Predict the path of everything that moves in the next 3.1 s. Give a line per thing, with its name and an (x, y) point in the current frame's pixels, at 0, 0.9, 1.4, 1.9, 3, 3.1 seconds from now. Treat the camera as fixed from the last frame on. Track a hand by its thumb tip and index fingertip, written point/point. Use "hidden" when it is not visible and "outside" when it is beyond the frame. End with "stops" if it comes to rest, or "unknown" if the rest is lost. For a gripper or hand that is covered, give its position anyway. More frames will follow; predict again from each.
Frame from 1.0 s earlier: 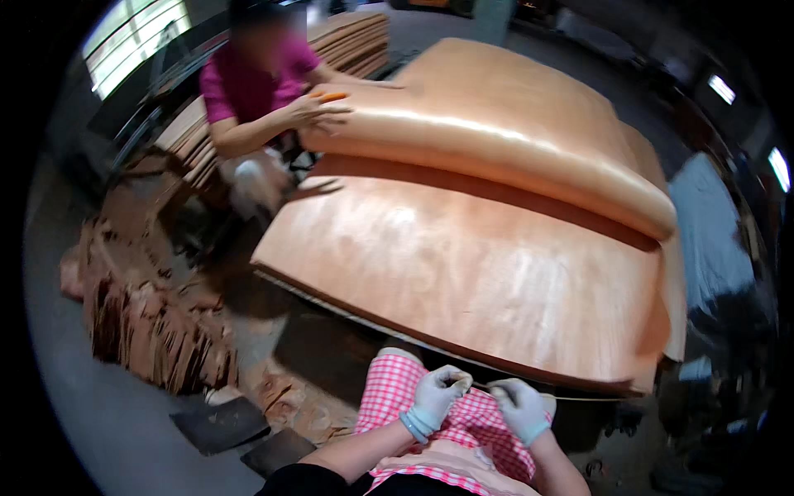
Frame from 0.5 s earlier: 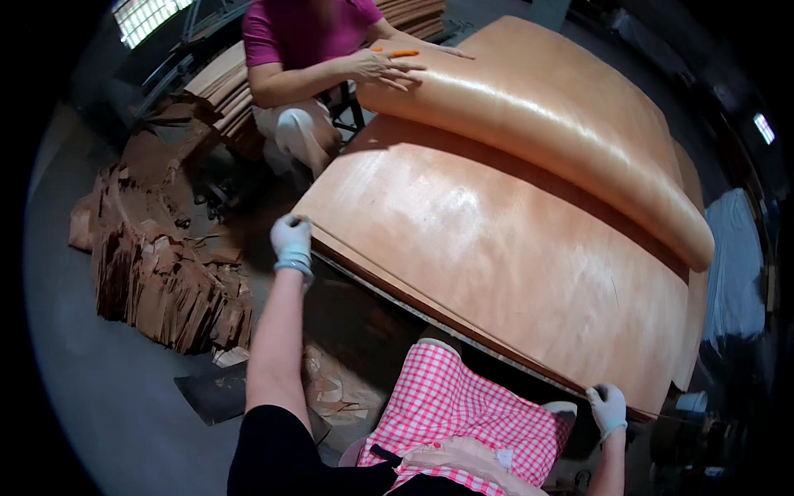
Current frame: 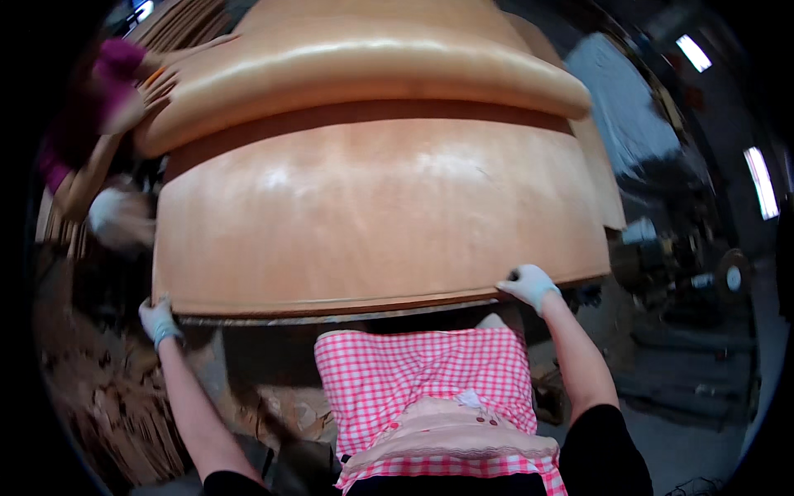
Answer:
thin brown tape strip: (337, 300) (511, 287) (507, 288) (467, 294) hidden hidden
thin brown tape strip: hidden hidden hidden (570, 311) (456, 337) (454, 333)
left hand: (168, 291)/(154, 293) (455, 290)/(441, 245) (449, 293)/(439, 252) (504, 337)/(499, 318) (410, 334)/(408, 327) (398, 332)/(396, 325)
right hand: (502, 288)/(512, 285) (575, 283)/(571, 279) (602, 285)/(603, 287) (517, 328)/(514, 323) (508, 341)/(505, 337) (510, 338)/(508, 335)

